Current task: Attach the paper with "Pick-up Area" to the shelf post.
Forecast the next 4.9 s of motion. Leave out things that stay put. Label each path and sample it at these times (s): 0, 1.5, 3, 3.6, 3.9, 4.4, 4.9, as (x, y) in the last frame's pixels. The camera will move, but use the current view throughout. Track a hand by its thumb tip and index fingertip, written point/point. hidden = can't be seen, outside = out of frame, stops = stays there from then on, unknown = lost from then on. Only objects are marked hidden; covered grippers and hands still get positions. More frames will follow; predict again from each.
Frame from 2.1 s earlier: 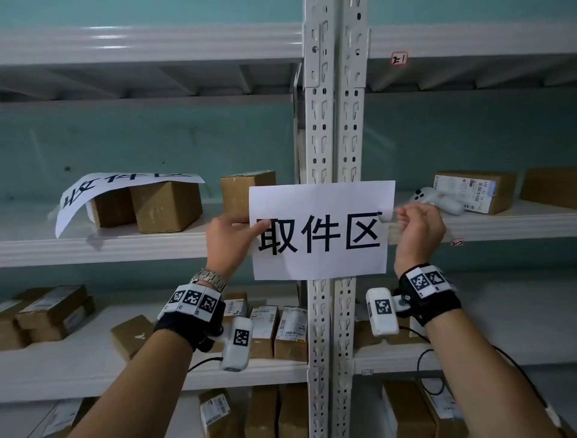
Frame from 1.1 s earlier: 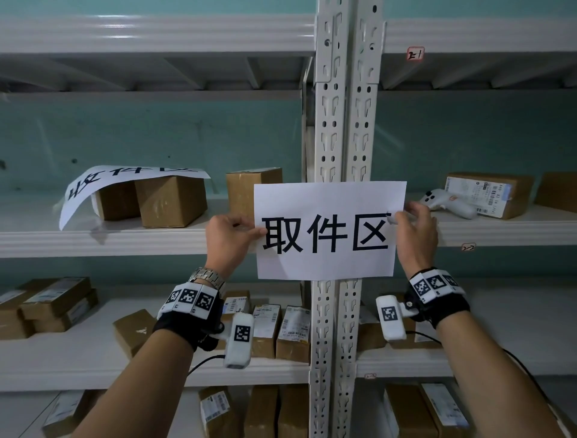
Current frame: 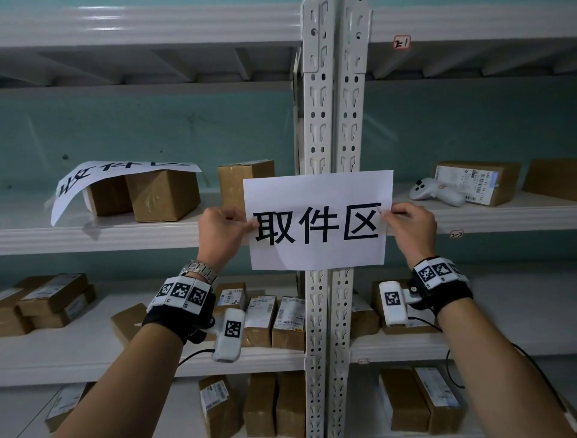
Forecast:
left hand: (258, 222)/(250, 227) (239, 236)/(236, 237) (232, 236)/(228, 225) (234, 239)/(235, 235) (233, 241)/(235, 236) (243, 238)/(244, 241) (240, 229)/(243, 231)

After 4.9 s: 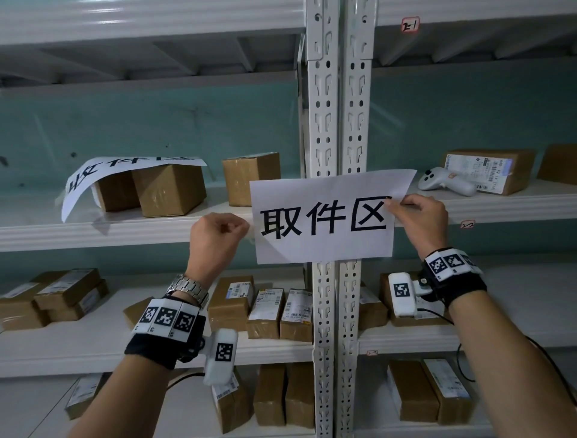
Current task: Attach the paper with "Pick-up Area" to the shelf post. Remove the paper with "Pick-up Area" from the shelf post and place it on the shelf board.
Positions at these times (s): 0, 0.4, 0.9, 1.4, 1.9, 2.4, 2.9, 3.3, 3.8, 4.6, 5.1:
white paper sign 取件区 (Pick-up Area): (325, 218) (328, 218) (328, 215) (327, 212) (346, 209) (378, 191) (426, 200) (470, 217) (492, 233) (508, 238) (521, 241)
left hand: (247, 223)/(249, 225) (248, 226)/(247, 235) (248, 221)/(250, 228) (251, 216)/(256, 219) (322, 199)/(323, 206) (380, 201)/(382, 211) (475, 219)/(475, 227) (540, 255)/(533, 259) (567, 236)/(527, 218) (419, 245)/(410, 250) (424, 249)/(421, 250)
right hand: (387, 198)/(389, 208) (386, 198)/(389, 204) (385, 203)/(389, 205) (398, 200)/(412, 186) (420, 187)/(433, 178) (453, 167)/(451, 166) (460, 189)/(480, 177) (542, 224)/(543, 208) outside outside outside

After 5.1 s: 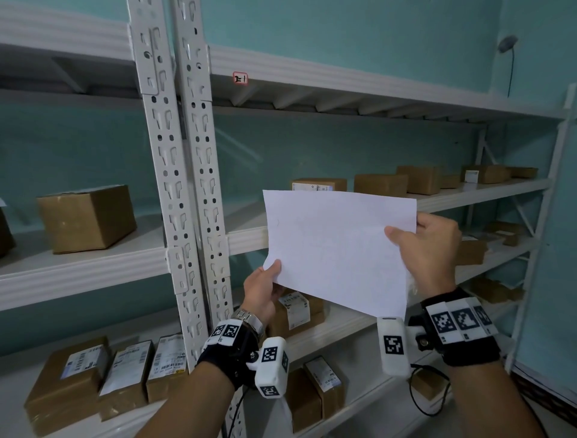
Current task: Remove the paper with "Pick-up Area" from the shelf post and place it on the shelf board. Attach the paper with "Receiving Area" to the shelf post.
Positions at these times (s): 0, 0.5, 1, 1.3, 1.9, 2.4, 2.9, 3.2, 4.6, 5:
white paper sign 取件区 (Pick-up Area): (340, 247) (349, 246) (359, 249) (363, 250) (388, 248) (388, 189) (345, 176) (335, 180) (313, 193) (313, 193)
left hand: (281, 265)/(279, 267) (286, 263)/(286, 265) (297, 261)/(296, 258) (300, 262)/(300, 260) (317, 245)/(318, 248) (256, 217)/(279, 226) (181, 225)/(199, 233) (152, 220)/(170, 228) (75, 282)/(51, 294) (66, 279)/(30, 264)
right hand: (390, 227)/(396, 215) (401, 223)/(409, 210) (411, 230)/(417, 218) (416, 230)/(423, 218) (450, 233)/(451, 221) (433, 218)/(439, 211) (370, 184)/(373, 177) (356, 186)/(355, 181) unknown

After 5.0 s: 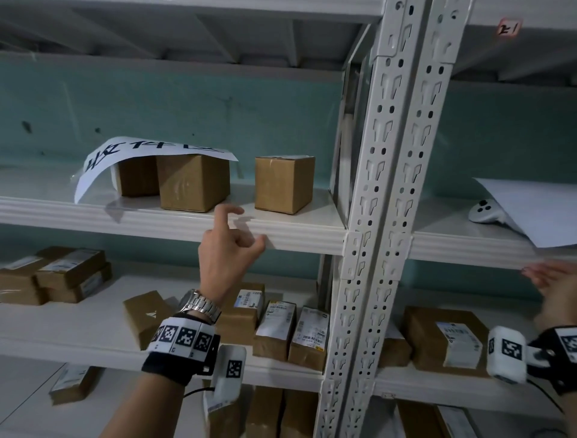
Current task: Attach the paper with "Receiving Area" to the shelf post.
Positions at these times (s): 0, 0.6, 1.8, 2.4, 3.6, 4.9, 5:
left hand: (266, 236)/(246, 215) (262, 246)/(254, 223) (260, 231)/(254, 230) (257, 230)/(255, 230) (272, 186)/(279, 199) stops
right hand: (544, 272)/(542, 265) (554, 275)/(546, 265) (546, 268)/(540, 261) (525, 269)/(532, 260) (531, 258)/(552, 261) (531, 266)/(550, 262) (528, 267)/(550, 262)

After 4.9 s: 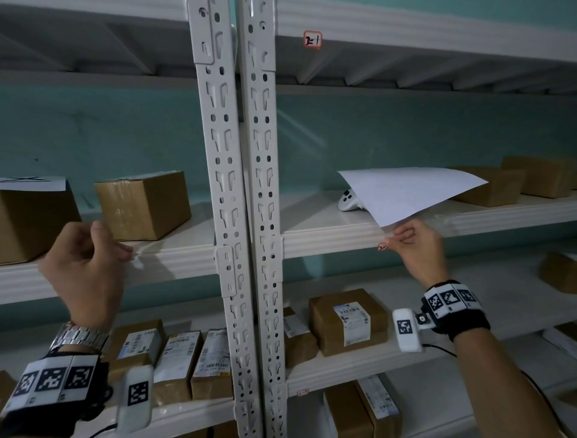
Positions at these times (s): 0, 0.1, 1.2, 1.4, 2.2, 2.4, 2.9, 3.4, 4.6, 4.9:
white paper sign 收件区 (Receiving Area): (23, 183) (23, 183) (23, 183) (23, 183) outside outside outside outside (178, 186) (213, 210)
left hand: (90, 214)/(111, 232) (94, 215)/(112, 233) (90, 217)/(102, 235) (51, 205)/(65, 223) outside outside outside (38, 173)/(43, 174) (12, 182)/(50, 166) (68, 201)/(68, 197)
right hand: (382, 241)/(393, 235) (381, 243)/(393, 235) (325, 237)/(332, 259) (314, 227)/(319, 255) (266, 217)/(268, 246) (263, 216)/(264, 246) (261, 209)/(263, 238) (252, 208)/(232, 236) (295, 197)/(299, 184) (319, 204)/(322, 192)

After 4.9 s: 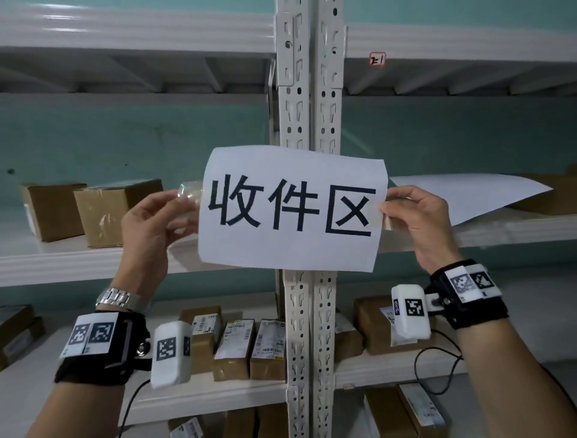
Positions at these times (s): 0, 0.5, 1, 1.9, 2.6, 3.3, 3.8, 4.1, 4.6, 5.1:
white paper sign 收件区 (Receiving Area): (292, 208) (301, 237) (301, 247) stops
left hand: (185, 197)/(182, 194) (214, 243)/(211, 241) (219, 257)/(213, 257) (221, 257)/(212, 259) (202, 237)/(200, 256) (177, 230)/(191, 250) (179, 232)/(193, 253) (177, 233)/(191, 255) (172, 234)/(187, 256) (174, 231)/(189, 251)
right hand: (379, 206)/(384, 195) (379, 232)/(382, 225) (376, 237)/(381, 230) (372, 240)/(380, 236) (375, 239)/(384, 236) (382, 240)/(388, 235) (380, 237)/(391, 234) (380, 236)/(391, 231) (380, 237)/(390, 233) (381, 235)/(395, 236)

